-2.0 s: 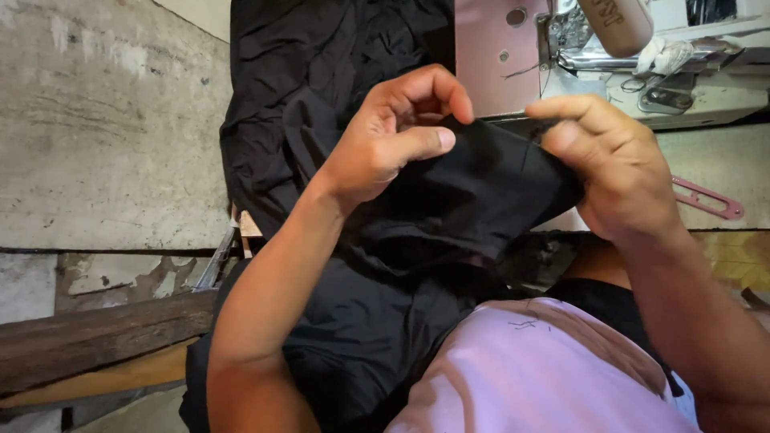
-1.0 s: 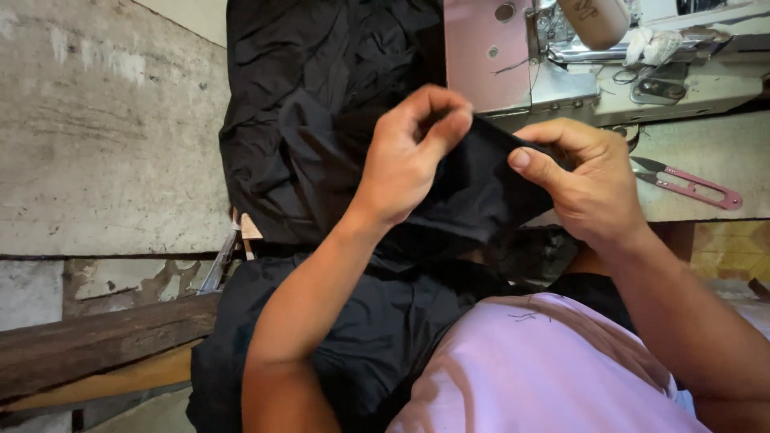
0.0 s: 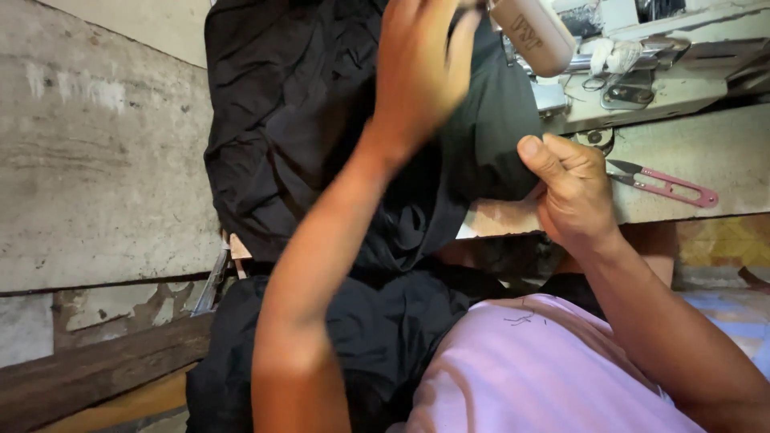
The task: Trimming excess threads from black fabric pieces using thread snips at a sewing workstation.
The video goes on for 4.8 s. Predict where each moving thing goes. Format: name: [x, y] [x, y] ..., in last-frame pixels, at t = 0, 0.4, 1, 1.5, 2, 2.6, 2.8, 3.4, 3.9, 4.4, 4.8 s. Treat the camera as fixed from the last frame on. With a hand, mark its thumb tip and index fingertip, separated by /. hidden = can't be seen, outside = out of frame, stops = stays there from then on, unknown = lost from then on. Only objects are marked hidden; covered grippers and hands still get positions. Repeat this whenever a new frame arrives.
black fabric garment: [457, 156] [452, 158] [456, 154] [447, 167] [450, 175] [419, 175] [402, 171] [368, 162] [391, 203] [395, 188] [387, 181]
right hand: [524, 141]/[571, 176] [535, 153]/[518, 162] [547, 171]/[529, 176] [550, 164]/[534, 137] [542, 169]/[518, 149] [530, 148]/[509, 138] [538, 197]/[518, 203] [542, 151]/[522, 154] [542, 177]/[542, 190] [549, 172]/[519, 161] [543, 193]/[533, 213]

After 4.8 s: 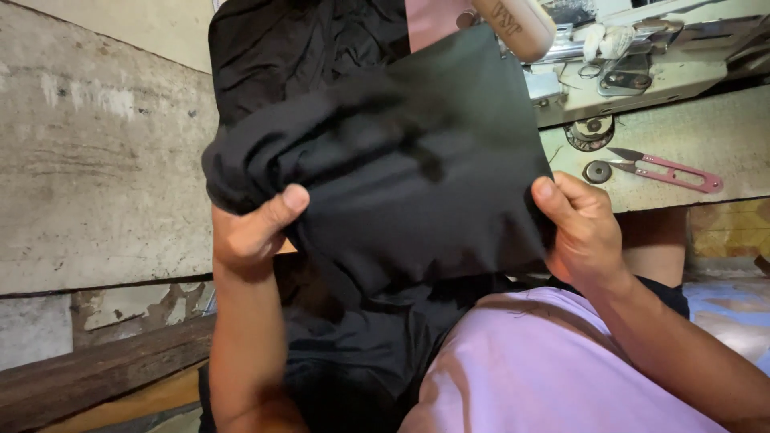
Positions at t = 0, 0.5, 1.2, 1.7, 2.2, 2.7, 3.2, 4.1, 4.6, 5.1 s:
black fabric garment: [385, 174] [409, 144] [394, 130] [384, 130] [388, 127] [421, 133] [389, 130] [419, 132] [388, 127] [402, 127]
left hand: [308, 171]/[303, 138] [339, 136]/[315, 111] [299, 98]/[305, 92] [298, 65]/[300, 61] [287, 73]/[292, 69] [418, 124]/[428, 94] [496, 131]/[515, 99] [396, 69]/[411, 56] [484, 133]/[491, 89] [372, 142]/[381, 131]
right hand: [542, 182]/[533, 203] [542, 110]/[519, 122] [510, 159]/[539, 186] [522, 132]/[514, 129] [552, 124]/[555, 115] [516, 173]/[507, 164] [536, 192]/[552, 217] [516, 198]/[525, 222] [534, 187]/[543, 222] [543, 152]/[532, 157]

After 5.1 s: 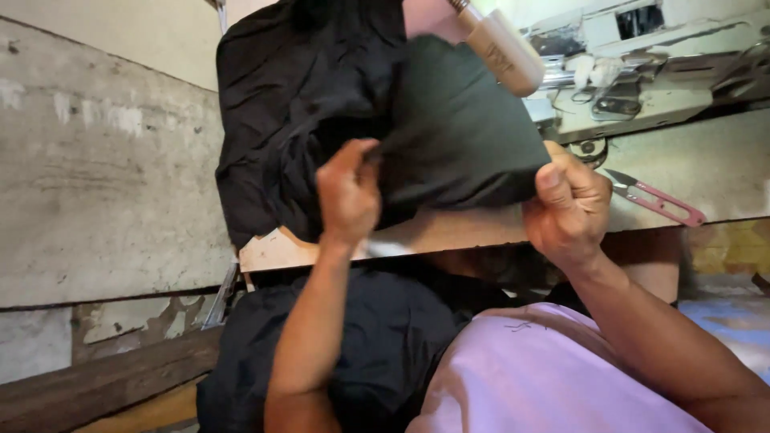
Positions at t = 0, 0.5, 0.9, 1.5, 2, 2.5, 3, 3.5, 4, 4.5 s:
black fabric garment: [403, 144] [423, 159] [413, 158] [390, 145] [401, 137] [382, 135] [381, 149] [378, 146] [378, 146] hidden
pink thread snips: [653, 197] [653, 197] [653, 197] [653, 197] [653, 197] [653, 197] [638, 207] [649, 213] [746, 176] [616, 172]
left hand: [374, 158]/[382, 148] [342, 109]/[361, 112] [338, 95]/[344, 92] [474, 179]/[483, 143] [444, 131]/[450, 84] [468, 65]/[463, 12] [470, 52]/[465, 60] [473, 54]/[470, 44] [470, 68]/[466, 53] unknown
right hand: [539, 170]/[529, 174] [534, 227]/[537, 250] [527, 185]/[556, 221] [524, 180]/[534, 208] [517, 161]/[529, 189] [520, 155]/[518, 161] [623, 205]/[630, 184] [638, 207]/[646, 202] [744, 177]/[744, 157] [588, 178]/[599, 142]

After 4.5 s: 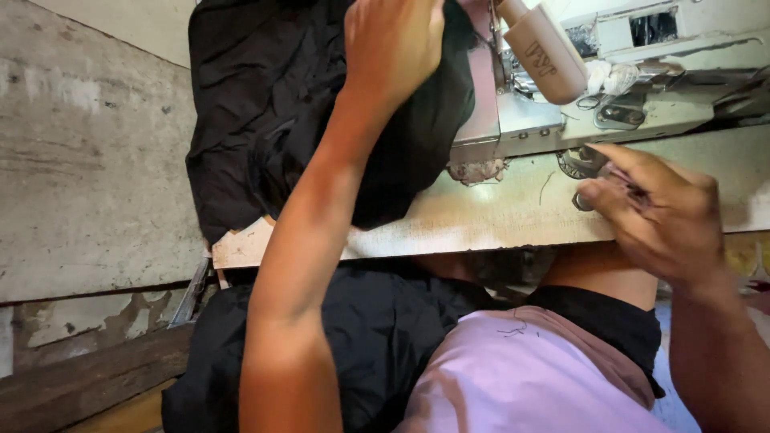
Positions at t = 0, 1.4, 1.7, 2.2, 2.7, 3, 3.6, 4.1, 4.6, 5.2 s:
black fabric garment: hidden [380, 172] [400, 164] [383, 172] [371, 171] [368, 174] [369, 173] [367, 175] stops
pink thread snips: [623, 183] [555, 134] [557, 124] [578, 118] [503, 146] [537, 144] [527, 188] [562, 141] [520, 156] [508, 147]
right hand: [585, 185]/[598, 149] [513, 138]/[518, 115] [506, 122]/[506, 125] [529, 109]/[535, 126] [502, 153]/[504, 137] [501, 160]/[511, 128] [482, 184]/[492, 177] [520, 115]/[534, 137] [509, 155]/[519, 138] [511, 150]/[515, 141]

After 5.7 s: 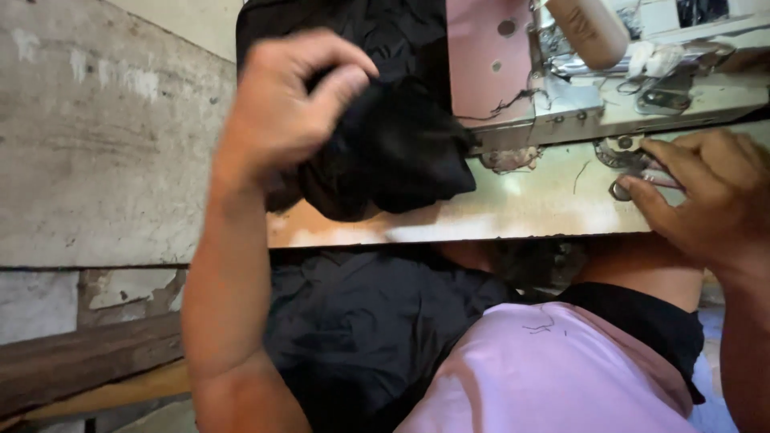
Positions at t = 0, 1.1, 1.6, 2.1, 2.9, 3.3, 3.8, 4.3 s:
black fabric garment: [379, 150] [283, 122] [260, 144] [330, 148] [310, 129] [368, 130] [429, 183] [442, 176]
left hand: [360, 77]/[371, 78] [165, 78]/[163, 66] unknown

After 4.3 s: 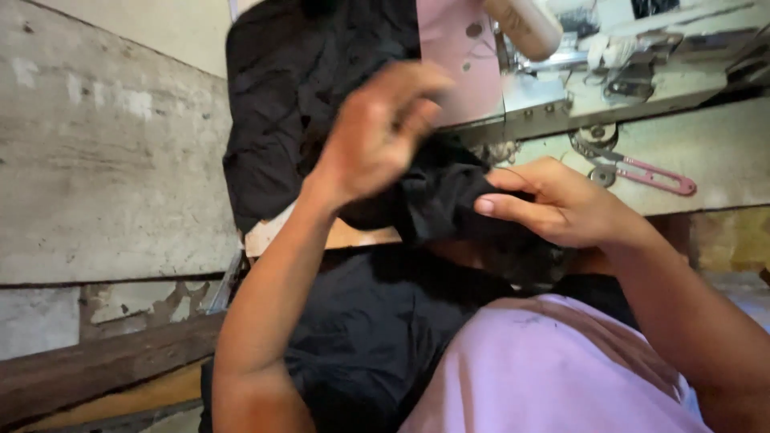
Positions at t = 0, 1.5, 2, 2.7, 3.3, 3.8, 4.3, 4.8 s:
black fabric garment: [421, 174] [439, 171] [433, 175] [440, 144] [436, 144] [434, 151] stops
left hand: [432, 108]/[449, 99] [434, 153]/[435, 138] [439, 165]/[452, 159] [487, 27]/[475, 32] [476, 19]/[474, 6] [382, 197]/[376, 200] [418, 225]/[417, 213] [417, 260]/[416, 247]
right hand: [482, 206]/[515, 218] [532, 123]/[529, 97] [491, 167]/[488, 147] [525, 139]/[568, 171] [522, 138]/[560, 170] [527, 214]/[527, 218] [533, 143]/[524, 151] [544, 144]/[531, 124]

